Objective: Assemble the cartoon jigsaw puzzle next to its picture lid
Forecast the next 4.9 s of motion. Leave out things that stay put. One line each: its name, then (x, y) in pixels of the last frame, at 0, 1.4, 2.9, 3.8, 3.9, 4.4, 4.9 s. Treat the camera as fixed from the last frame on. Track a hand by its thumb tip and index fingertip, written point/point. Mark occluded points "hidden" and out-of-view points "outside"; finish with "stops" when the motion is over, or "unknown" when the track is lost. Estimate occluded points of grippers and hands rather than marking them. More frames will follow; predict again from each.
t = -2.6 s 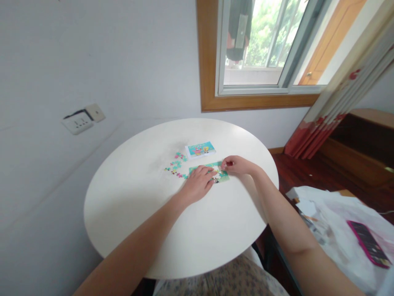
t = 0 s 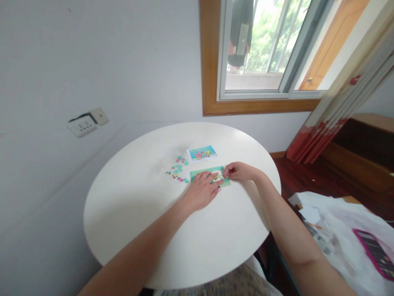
left hand: (218, 190)/(224, 182) (217, 187)/(222, 178) (170, 173)/(166, 170) (166, 168)/(166, 171) (165, 168)/(166, 171) (165, 168)/(166, 172) (168, 171)/(168, 174)
right hand: (228, 178)/(226, 178) (227, 174)/(226, 175) (225, 168)/(226, 172) (197, 168)/(194, 169) (184, 171)/(179, 170) (175, 172)/(171, 171) (175, 172)/(172, 170)

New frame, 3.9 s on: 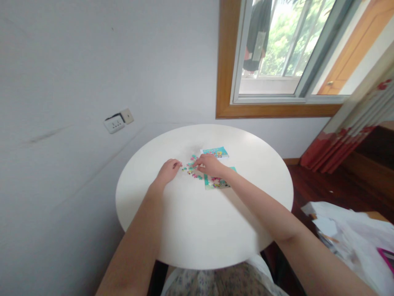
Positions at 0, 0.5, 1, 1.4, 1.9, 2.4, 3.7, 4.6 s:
teal and pink jigsaw piece: (184, 169) (184, 169) (185, 167) (187, 163) (208, 160) (231, 161) (232, 168) (228, 174)
left hand: (181, 164)/(181, 167) (181, 164)/(181, 168) (184, 167)/(183, 170) (186, 162)/(185, 166) (207, 160)/(208, 163) (216, 171)/(220, 170) (223, 182)/(229, 178) (223, 183)/(229, 181)
right hand: (198, 168)/(194, 167) (189, 168)/(185, 167) (189, 169)/(186, 167) (189, 161)/(191, 166) (210, 160)/(213, 166) (231, 161)/(234, 168) (236, 170)/(234, 171) (230, 175)/(228, 177)

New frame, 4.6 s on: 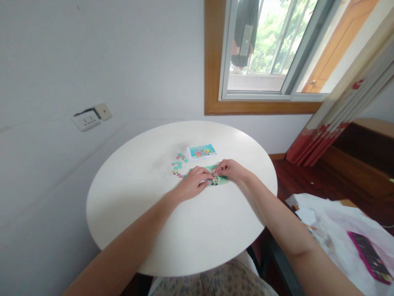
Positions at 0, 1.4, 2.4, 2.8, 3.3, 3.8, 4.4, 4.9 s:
left hand: (209, 182)/(215, 180) (209, 173)/(208, 176) (209, 172)/(207, 177) (208, 171)/(207, 177) (208, 173)/(211, 175) (210, 182)/(215, 181) (211, 183)/(217, 181) (212, 184)/(219, 182)

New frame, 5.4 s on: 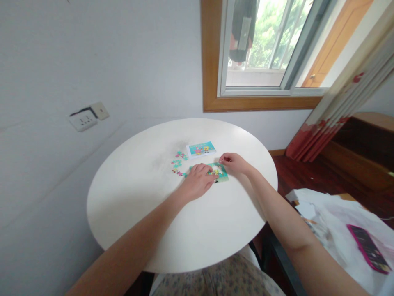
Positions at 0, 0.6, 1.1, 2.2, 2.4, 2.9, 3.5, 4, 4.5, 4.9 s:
left hand: (212, 181)/(218, 179) (213, 180)/(219, 179) (200, 168)/(206, 162) (177, 166)/(181, 165) (178, 172)/(182, 168) (181, 175)/(185, 174) (181, 174)/(184, 174) (178, 171)/(182, 172) (178, 170)/(181, 171) (180, 172)/(183, 174)
right hand: (222, 162)/(220, 164) (222, 172)/(219, 173) (222, 161)/(222, 165) (218, 160)/(219, 167) (218, 160)/(219, 167) (219, 160)/(219, 166) (219, 160)/(219, 166) (185, 180)/(184, 173) (188, 177)/(186, 173) (189, 177)/(186, 172)

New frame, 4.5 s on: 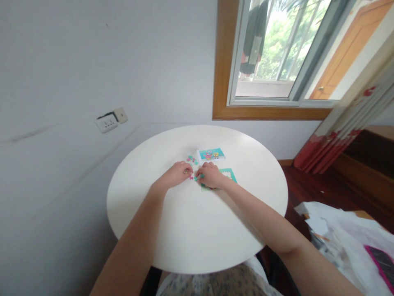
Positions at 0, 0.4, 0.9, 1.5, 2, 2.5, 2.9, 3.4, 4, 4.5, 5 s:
teal jigsaw piece: (196, 178) (196, 178) (197, 174) (204, 169) (220, 167) (232, 172) stops
left hand: (189, 173)/(192, 175) (192, 175)/(194, 177) (195, 175)/(193, 178) (203, 169)/(202, 172) (211, 171)/(213, 168) (225, 191)/(230, 181) stops
right hand: (199, 180)/(196, 176) (199, 180)/(196, 176) (198, 177)/(196, 174) (203, 172)/(206, 172) (222, 170)/(221, 168) (232, 171)/(232, 173) (231, 172)/(231, 175) (231, 173)/(231, 176) (230, 175)/(229, 173) (233, 174)/(231, 175) (232, 176)/(230, 175)

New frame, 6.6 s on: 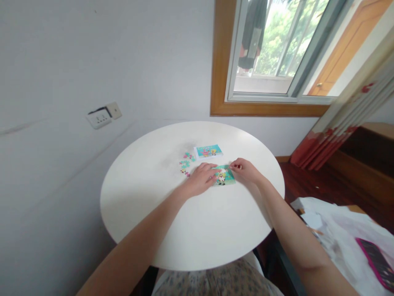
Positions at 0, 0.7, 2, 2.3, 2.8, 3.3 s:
left hand: (216, 178)/(221, 173) (180, 168)/(182, 166) (185, 171)/(185, 171) (182, 174)/(184, 172) (182, 175)/(186, 174) (182, 177)/(186, 176)
right hand: (231, 167)/(229, 169) (231, 167)/(230, 170) (227, 166)/(225, 167) (201, 172)/(198, 172) (191, 174)/(190, 175) (190, 175)/(189, 175)

